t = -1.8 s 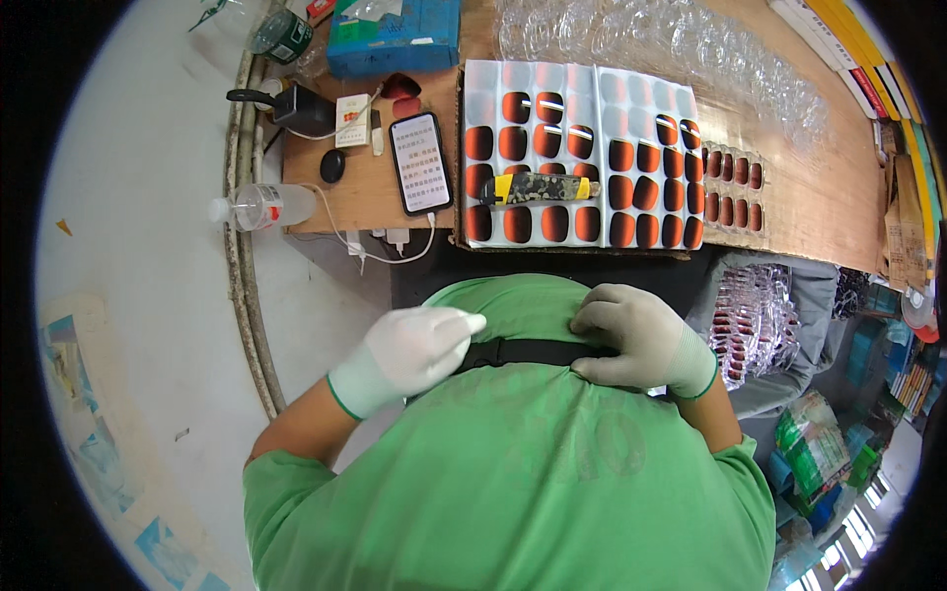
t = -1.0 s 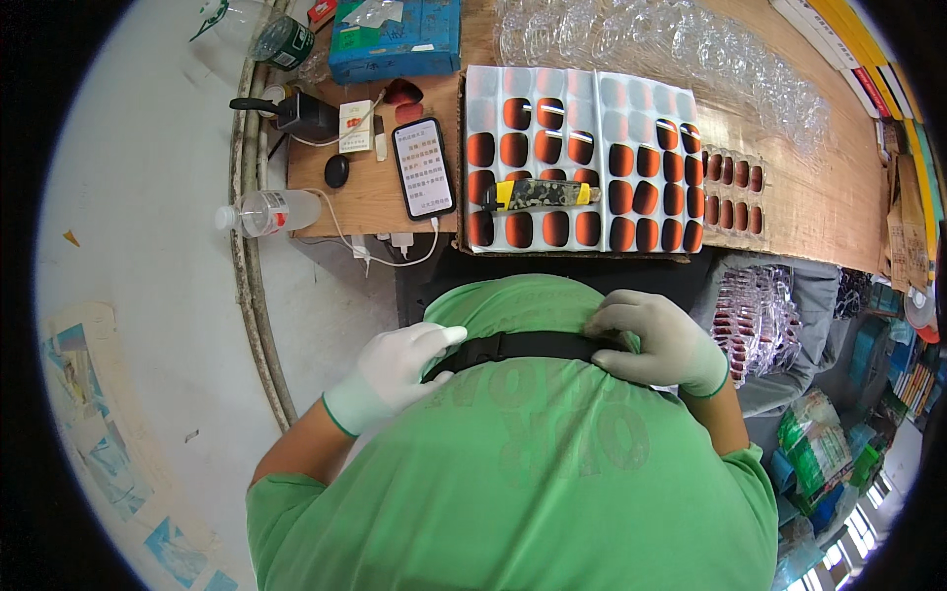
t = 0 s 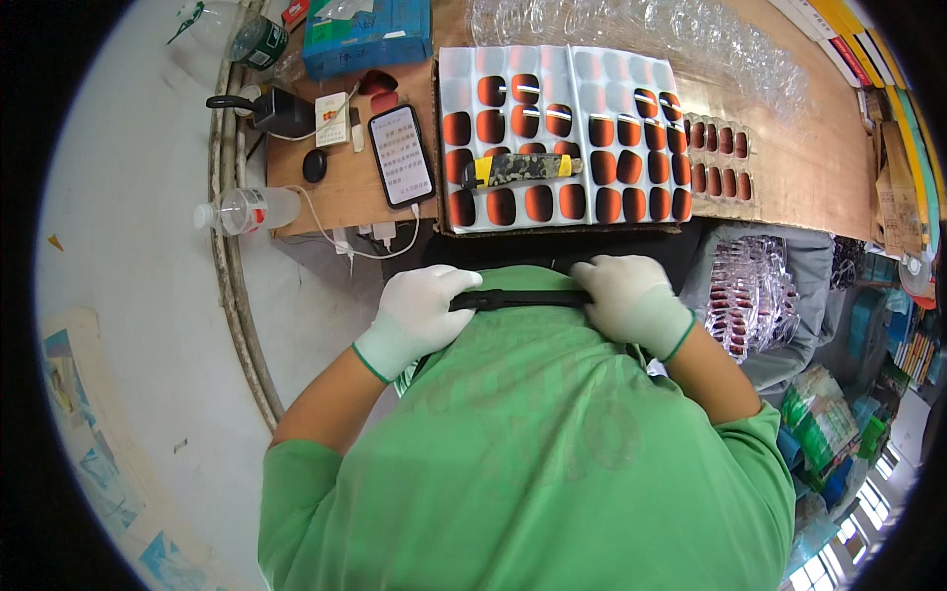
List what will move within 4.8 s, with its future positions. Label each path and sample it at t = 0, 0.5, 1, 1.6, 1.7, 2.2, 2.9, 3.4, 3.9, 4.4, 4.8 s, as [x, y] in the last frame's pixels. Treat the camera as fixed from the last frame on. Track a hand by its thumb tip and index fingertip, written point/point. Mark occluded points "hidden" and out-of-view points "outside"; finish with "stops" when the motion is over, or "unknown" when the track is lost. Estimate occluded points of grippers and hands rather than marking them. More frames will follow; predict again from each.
left hand: [466, 312]/[475, 282] [468, 303]/[459, 278] [391, 406]/[385, 389] [404, 437]/[387, 417] [400, 429]/[381, 408] [441, 302]/[434, 286] [458, 304]/[457, 285] [450, 296]/[448, 273] [426, 294]/[432, 276] [446, 305]/[452, 314] [451, 302]/[451, 308]
right hand: [594, 303]/[586, 284] [597, 302]/[602, 278] [627, 390]/[640, 378] [639, 406]/[641, 400] [646, 411]/[647, 406] [609, 286]/[630, 283] [567, 292]/[577, 270] [574, 295]/[579, 278] [607, 291]/[604, 279] [565, 305]/[566, 297] [570, 296]/[572, 290]

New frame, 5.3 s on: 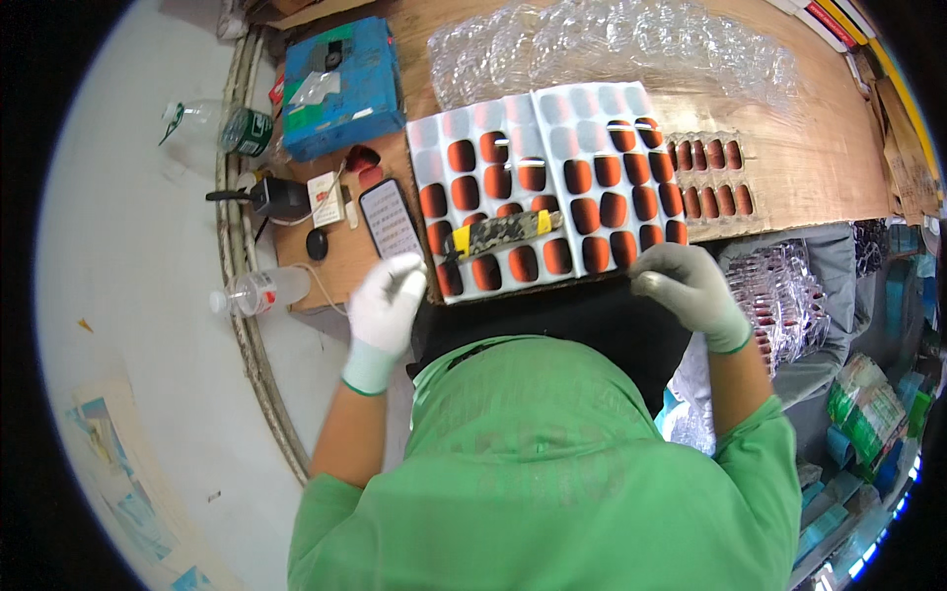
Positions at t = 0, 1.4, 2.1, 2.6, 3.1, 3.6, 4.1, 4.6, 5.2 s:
clear plastic sunglasses frame: hidden [530, 304] [578, 294] [582, 304] [514, 333] [522, 322] [518, 310] [555, 316] [500, 300]
red-brown gradient lens: [648, 133] [541, 323] [622, 283] [623, 299] [548, 328] [558, 310] [549, 300] [589, 312] [541, 282]
left hand: [416, 277]/[419, 262] [509, 333]/[514, 280] [535, 420]/[528, 391] [524, 330]/[514, 322] [514, 348]/[530, 320] [519, 332]/[541, 319] [511, 321]/[528, 303] [539, 330]/[553, 305] [519, 312]/[522, 302]
right hand: [641, 279]/[632, 277] [566, 331]/[562, 308] [635, 294]/[622, 274] [634, 307]/[635, 287] [568, 336]/[559, 316] [576, 321]/[573, 310] [568, 315]/[568, 302] [603, 335]/[587, 304] [561, 292]/[555, 301]

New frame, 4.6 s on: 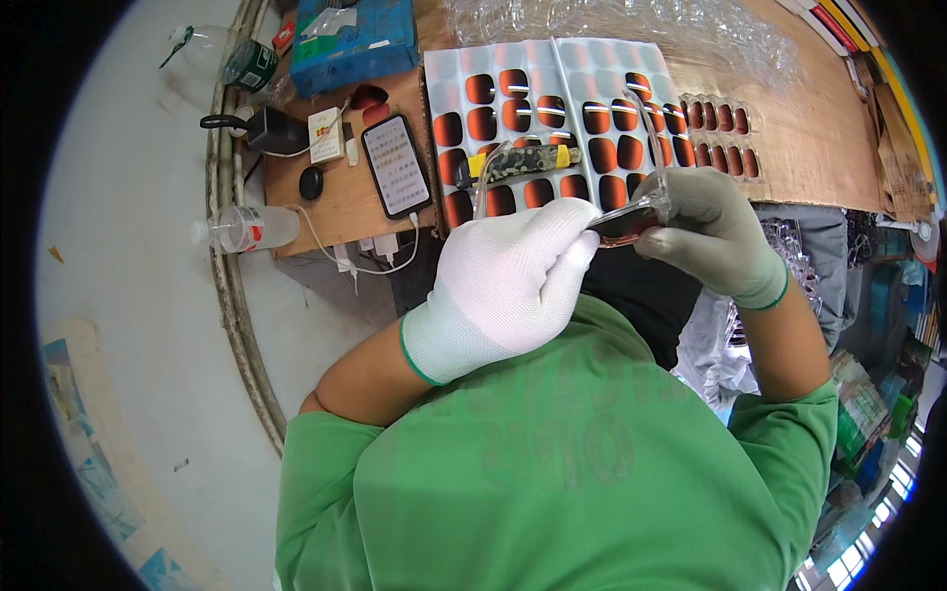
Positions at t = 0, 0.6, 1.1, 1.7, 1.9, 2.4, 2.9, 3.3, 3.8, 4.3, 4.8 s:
clear plastic sunglasses frame: [592, 225] [533, 205] [559, 214] [573, 235] [573, 238] [573, 238] [595, 227] [614, 222] [670, 205] [677, 219] [649, 226]
red-brown gradient lens: [626, 225] [576, 192] [596, 214] [614, 224] [609, 221] [619, 219] [630, 217] [644, 218] [683, 206] [690, 223] [659, 230]
left hand: [576, 236]/[589, 214] [555, 216]/[555, 211] [559, 237]/[574, 191] [579, 248]/[585, 218] [577, 250]/[585, 230] [594, 243]/[596, 229] [596, 247]/[596, 223] [601, 242]/[608, 202] [616, 238]/[634, 184] [615, 241]/[649, 180] [592, 259]/[628, 211]
right hand: [645, 244]/[623, 218] [601, 196]/[590, 212] [604, 237]/[608, 222] [626, 238]/[616, 234] [619, 230]/[602, 238] [605, 251]/[605, 237] [637, 223]/[624, 227] [637, 236]/[632, 227] [652, 224]/[637, 216] [646, 239]/[650, 218] [633, 269]/[649, 189]

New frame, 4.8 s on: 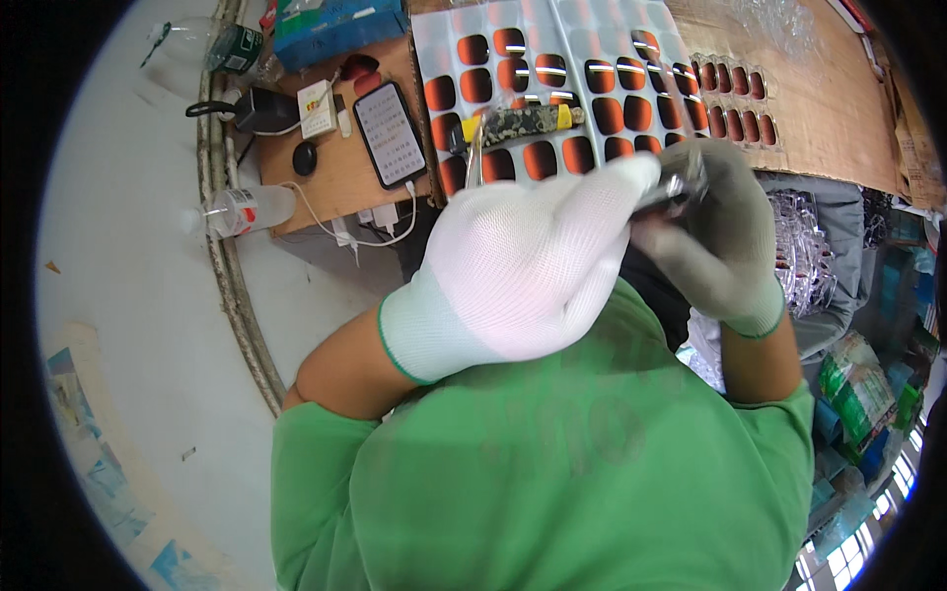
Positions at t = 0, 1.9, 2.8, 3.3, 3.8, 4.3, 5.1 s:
clear plastic sunglasses frame: [654, 192] [637, 186] [631, 223] [644, 246] [612, 199] [590, 177] [621, 293]
red-brown gradient lens: [666, 197] hidden hidden hidden [635, 243] [621, 221] hidden
red-brown gradient lens: [473, 50] [610, 180] [638, 230] [641, 247] [548, 162] [531, 137] hidden
left hand: [591, 230]/[630, 174] [590, 184]/[583, 156] [600, 238]/[620, 220] [606, 264]/[622, 231] [517, 166]/[538, 163] [489, 133]/[519, 132] [587, 296]/[596, 281]
right hand: [637, 240]/[654, 150] [621, 225]/[625, 162] [638, 251]/[620, 232] [629, 267]/[625, 238] [661, 253]/[648, 235] [648, 235]/[640, 227] [618, 308]/[638, 280]

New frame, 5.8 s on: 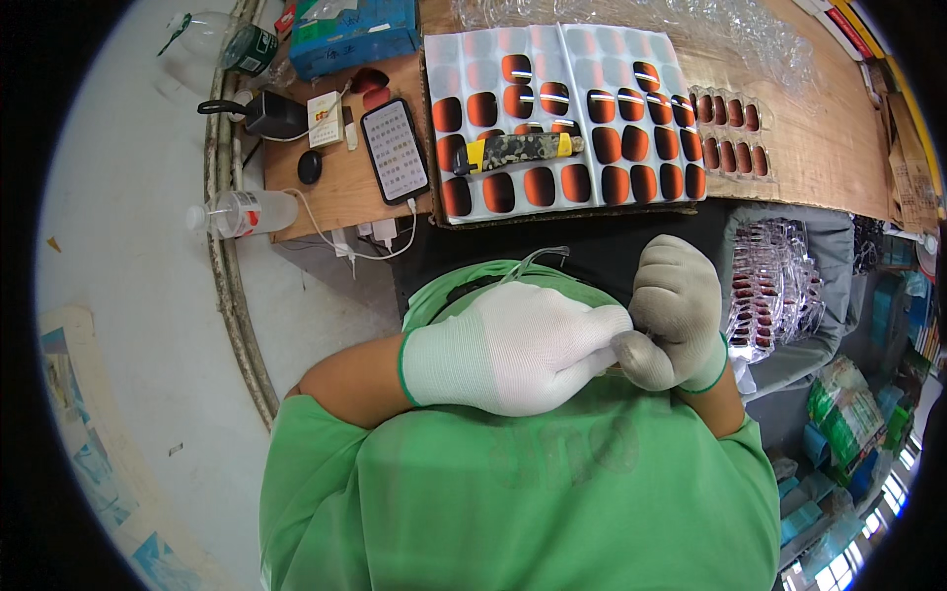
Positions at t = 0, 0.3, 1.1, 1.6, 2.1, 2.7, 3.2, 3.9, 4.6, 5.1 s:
clear plastic sunglasses frame: [624, 334] [625, 341] [606, 295] [589, 257] [580, 238] [578, 253] [584, 262] [633, 285] [756, 167] [747, 151]
red-brown gradient lens: hidden hidden hidden hidden [603, 235] [617, 253] [620, 269] [657, 287] [744, 195] [745, 172]
red-brown gradient lens: hidden hidden hidden hidden hidden hidden hidden hidden [773, 131] [750, 128]
left hand: [598, 358]/[600, 348] [594, 368]/[600, 353] [587, 307]/[599, 293] [571, 239]/[596, 202] [574, 265]/[582, 223] [570, 268]/[586, 263] [582, 282]/[590, 260] [598, 299]/[621, 266] outside outside
right hand: [613, 343]/[658, 328] [613, 352]/[664, 330] [603, 300]/[644, 275] [614, 257]/[623, 234] [624, 256]/[634, 224] [638, 263]/[632, 260] [626, 288]/[623, 266] [660, 283]/[701, 217] [752, 200]/[763, 123] [753, 135]/[752, 140]

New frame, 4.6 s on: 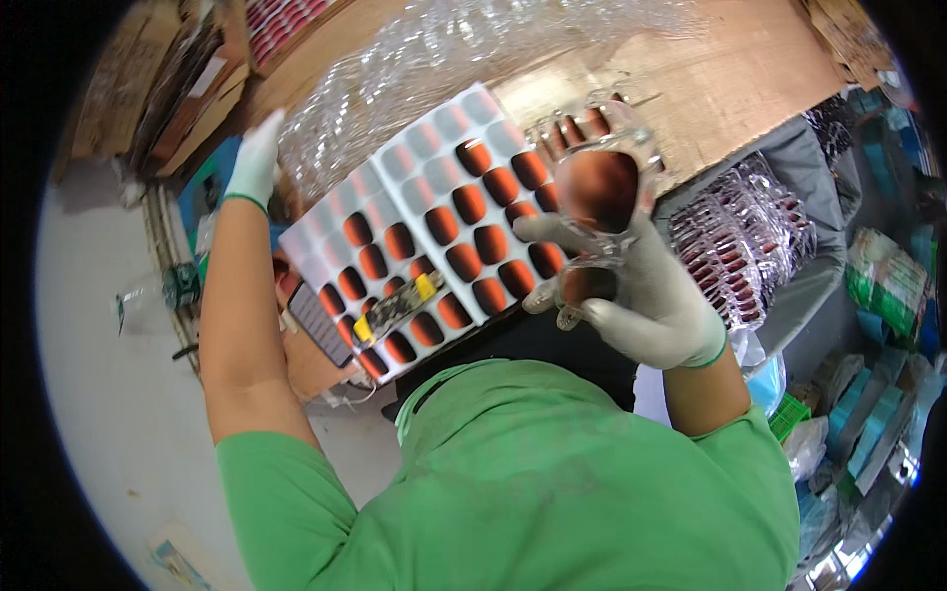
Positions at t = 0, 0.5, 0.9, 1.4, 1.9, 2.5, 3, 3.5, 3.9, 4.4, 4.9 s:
yellow and camouflage utility knife: [397, 307] [397, 307] [397, 307] [397, 307] [397, 307] [408, 295] [409, 304] [402, 339] stops
clear plastic sunglasses frame: [595, 247] [650, 138] [660, 126] stops
clear plastic sunglasses frame: hidden [277, 157] [272, 129] [405, 359] [429, 373] [454, 378] [490, 341] [457, 377] [444, 407] [447, 402] [494, 447]
red-brown gradient lens: [590, 287] [657, 164] [672, 151] stops
red-brown gradient lens: [599, 189] [643, 111] [645, 104] stops
red-brown gradient lens: [473, 157] [473, 157] [473, 157] [466, 186] [453, 367] [492, 369] [536, 335] [494, 376] [479, 395] [481, 391] [530, 437]
left hand: [284, 123]/[281, 120] [278, 142]/[274, 154] [293, 149]/[290, 134] [404, 394]/[407, 360] [434, 386]/[452, 361] [401, 352]/[405, 334] [406, 331]/[396, 327] [448, 405]/[416, 358] [445, 418]/[461, 398] [450, 419]/[457, 397] [499, 460]/[497, 436]
right hand: [600, 292]/[590, 176] [648, 118]/[654, 119] [526, 154]/[525, 129] [466, 194]/[465, 178] [464, 378]/[464, 361] [496, 373]/[483, 364] [553, 353]/[540, 334] [507, 388]/[500, 371] [486, 404]/[483, 390] [492, 404]/[493, 397] [524, 456]/[532, 445]

